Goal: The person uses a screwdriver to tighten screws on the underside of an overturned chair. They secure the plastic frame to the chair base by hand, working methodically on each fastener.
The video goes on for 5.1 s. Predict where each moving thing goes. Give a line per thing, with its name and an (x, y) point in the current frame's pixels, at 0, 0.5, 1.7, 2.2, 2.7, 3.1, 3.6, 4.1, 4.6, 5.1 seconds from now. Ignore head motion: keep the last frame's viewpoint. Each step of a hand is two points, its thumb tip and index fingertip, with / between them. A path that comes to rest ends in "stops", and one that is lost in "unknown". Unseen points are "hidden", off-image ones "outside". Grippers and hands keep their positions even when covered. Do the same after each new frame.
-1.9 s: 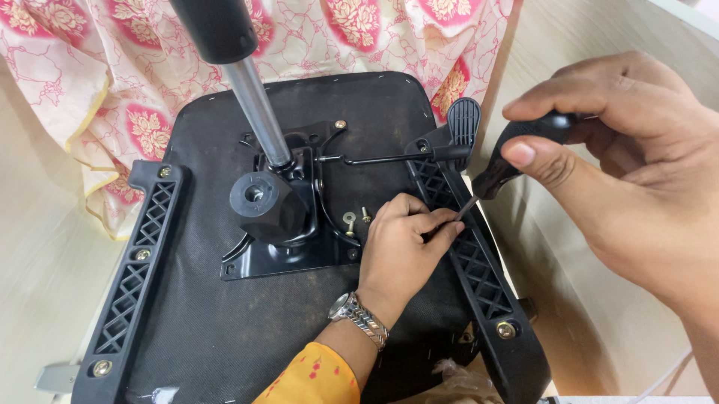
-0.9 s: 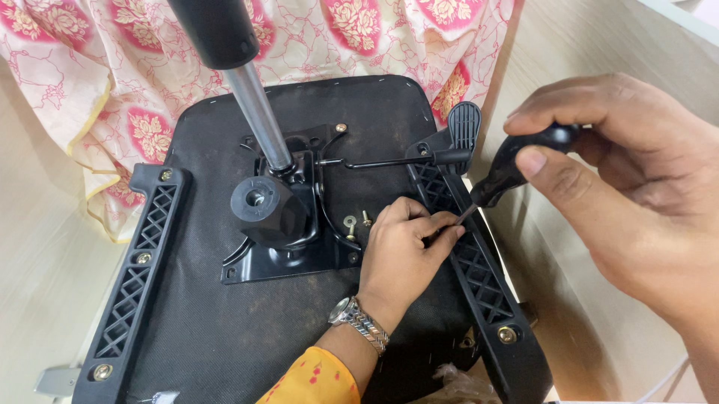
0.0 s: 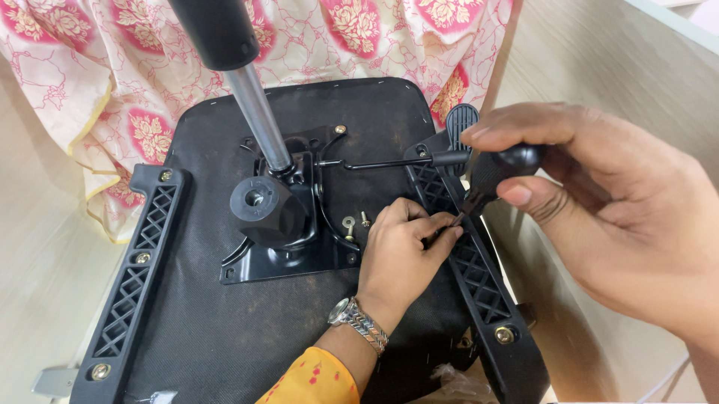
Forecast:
black-handled screwdriver: (489, 180) (504, 169) (507, 164) (511, 164) (507, 168) (508, 161) (501, 160) (500, 159) (499, 162) (491, 165)
right hand: (505, 183)/(488, 139) (499, 170)/(511, 124) (510, 161)/(508, 115) (512, 157)/(513, 110) (534, 142)/(513, 116) (520, 142)/(534, 95) (530, 140)/(518, 91) (504, 153)/(511, 102) (529, 140)/(516, 103) (508, 167)/(493, 118)

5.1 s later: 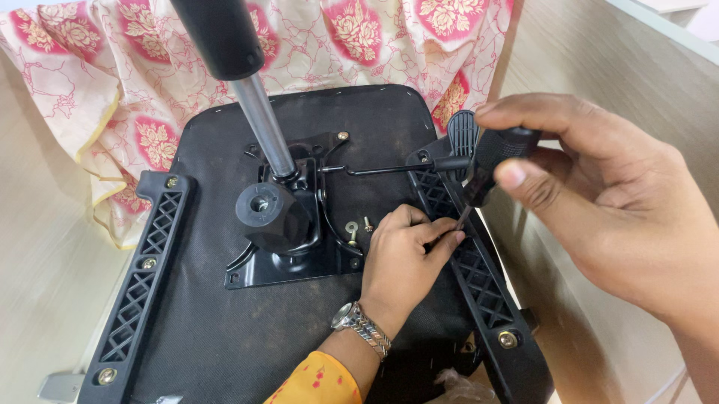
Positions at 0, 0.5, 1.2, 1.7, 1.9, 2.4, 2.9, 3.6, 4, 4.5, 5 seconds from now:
black-handled screwdriver: (488, 171) (500, 162) (490, 175) (496, 169) (495, 172) (488, 180) (496, 180) (484, 178) (486, 175) (494, 170) (494, 166)
right hand: (505, 173)/(489, 125) (501, 164)/(516, 96) (509, 166)/(499, 128) (489, 173)/(502, 112) (493, 175)/(499, 124) (507, 174)/(495, 136) (504, 169)/(504, 138) (491, 193)/(490, 143) (500, 180)/(496, 150) (495, 177)/(500, 120) (509, 170)/(509, 114)

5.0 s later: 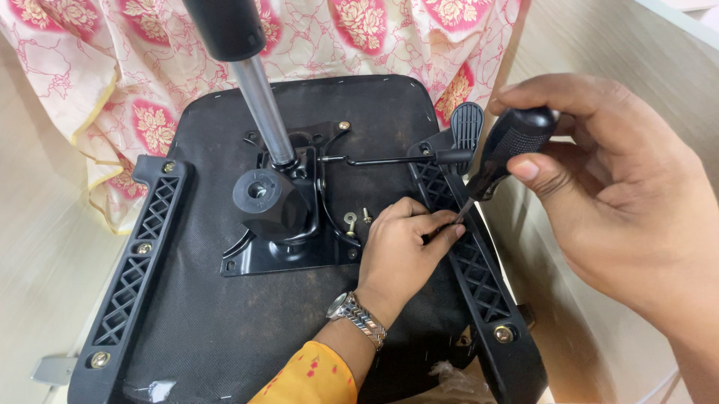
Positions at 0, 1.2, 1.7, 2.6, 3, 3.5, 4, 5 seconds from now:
black-handled screwdriver: (500, 157) (507, 161) (501, 154) (506, 156) (489, 170) (515, 147) (506, 152) (505, 155)
right hand: (515, 162)/(519, 103) (513, 148)/(529, 109) (517, 150)/(518, 101) (507, 153)/(525, 104) (505, 172)/(498, 135) (523, 149)/(538, 78) (523, 148)/(523, 99) (516, 149)/(513, 95)

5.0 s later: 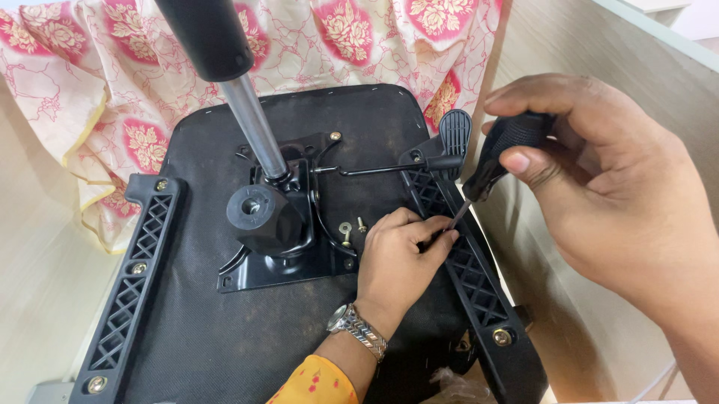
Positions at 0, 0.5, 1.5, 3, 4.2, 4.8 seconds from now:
right hand: (505, 157)/(499, 105) (490, 170)/(499, 99) (525, 151)/(499, 113) (504, 159)/(524, 98) (521, 158)/(525, 105) (516, 154)/(520, 102)

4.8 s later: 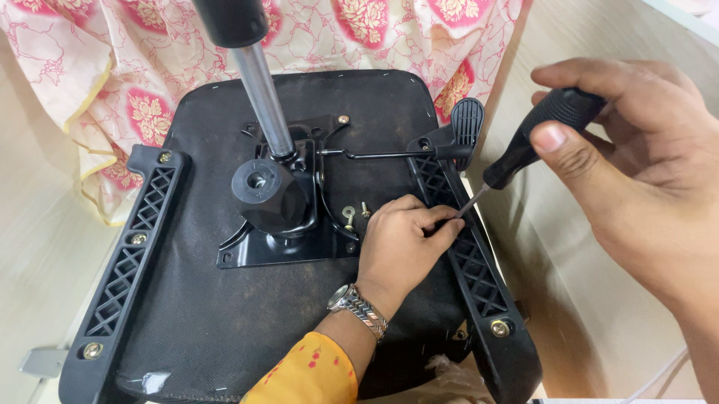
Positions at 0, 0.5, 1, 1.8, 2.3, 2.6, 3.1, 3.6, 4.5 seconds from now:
black-handled screwdriver: (522, 147) (518, 146) (507, 147) (504, 154) (515, 147) (511, 150) (518, 155) (509, 160) (512, 146)
right hand: (536, 136)/(544, 82) (535, 138)/(542, 79) (516, 153)/(524, 87) (524, 146)/(524, 105) (538, 132)/(535, 79) (538, 135)/(529, 92) (523, 140)/(539, 104) (519, 158)/(521, 127) (533, 138)/(545, 82)

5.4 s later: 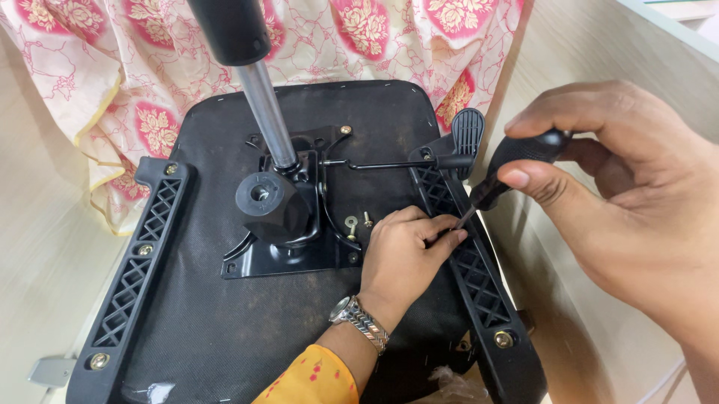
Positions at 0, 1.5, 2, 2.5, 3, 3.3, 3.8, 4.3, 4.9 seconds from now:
black-handled screwdriver: (504, 173) (513, 164) (517, 169) (513, 163) (507, 170) (513, 163) (513, 171) (516, 170) (518, 165)
right hand: (511, 173)/(525, 129) (537, 155)/(528, 107) (526, 152)/(535, 118) (531, 159)/(531, 104) (527, 159)/(519, 116) (542, 155)/(528, 108) (523, 155)/(528, 124) (535, 157)/(527, 121) (524, 148)/(542, 106)

